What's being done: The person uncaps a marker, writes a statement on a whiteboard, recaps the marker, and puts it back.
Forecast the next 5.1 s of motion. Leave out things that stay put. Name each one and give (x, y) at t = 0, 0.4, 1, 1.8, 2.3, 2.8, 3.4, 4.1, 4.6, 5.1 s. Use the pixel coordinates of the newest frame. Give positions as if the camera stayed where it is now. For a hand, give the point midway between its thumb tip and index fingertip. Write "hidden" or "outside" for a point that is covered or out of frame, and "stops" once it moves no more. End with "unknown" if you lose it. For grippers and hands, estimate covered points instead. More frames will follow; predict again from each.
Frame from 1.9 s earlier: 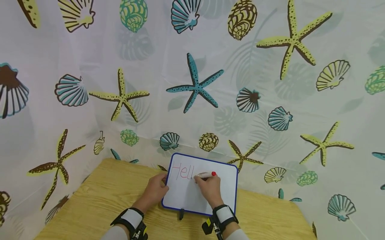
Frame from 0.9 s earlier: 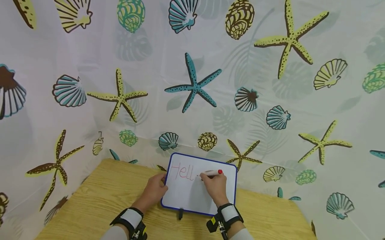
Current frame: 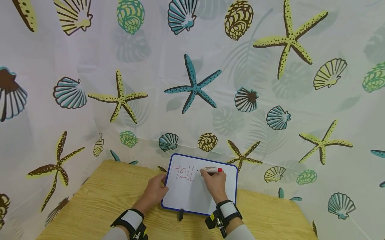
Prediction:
white marker with red end: (211, 170) (210, 170) (210, 170) (210, 175) (213, 173) (212, 170) (210, 169) (215, 169) (223, 172) (225, 173)
right hand: (202, 168) (202, 167) (202, 167) (203, 175) (206, 171) (204, 168) (202, 167) (204, 166) (213, 168) (215, 169)

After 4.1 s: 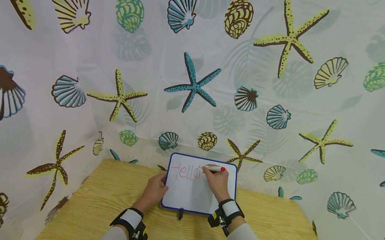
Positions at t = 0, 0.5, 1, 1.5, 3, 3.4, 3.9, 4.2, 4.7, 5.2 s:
white marker with red end: (214, 169) (223, 171) (225, 172) (222, 173) (222, 181) (223, 179) (226, 173) (226, 172) (226, 173) (227, 180)
right hand: (204, 165) (213, 167) (215, 168) (214, 168) (214, 179) (215, 176) (218, 169) (218, 168) (219, 170) (220, 177)

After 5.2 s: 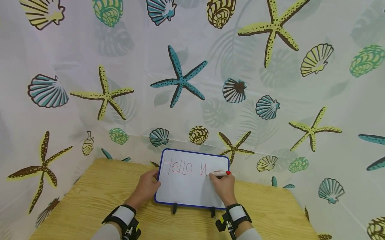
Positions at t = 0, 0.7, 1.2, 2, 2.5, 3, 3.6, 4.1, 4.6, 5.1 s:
white marker with red end: (219, 173) (219, 174) (222, 166) (223, 164) (225, 165) (229, 166) (228, 167) (226, 168) (225, 168) (224, 172)
right hand: (212, 171) (212, 172) (214, 165) (215, 163) (216, 162) (219, 162) (219, 164) (217, 165) (215, 166) (217, 170)

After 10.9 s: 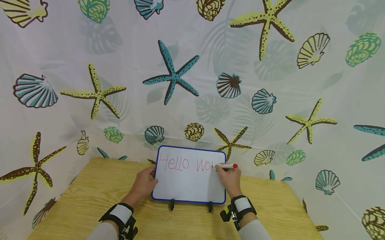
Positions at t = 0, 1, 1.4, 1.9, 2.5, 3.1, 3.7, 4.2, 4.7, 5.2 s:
white marker with red end: (226, 166) (229, 165) (233, 165) (234, 166) (233, 166) (233, 165) (231, 166) (231, 169) (233, 169) (237, 168)
right hand: (217, 164) (220, 162) (222, 162) (224, 162) (223, 163) (223, 161) (222, 162) (221, 167) (224, 167) (227, 165)

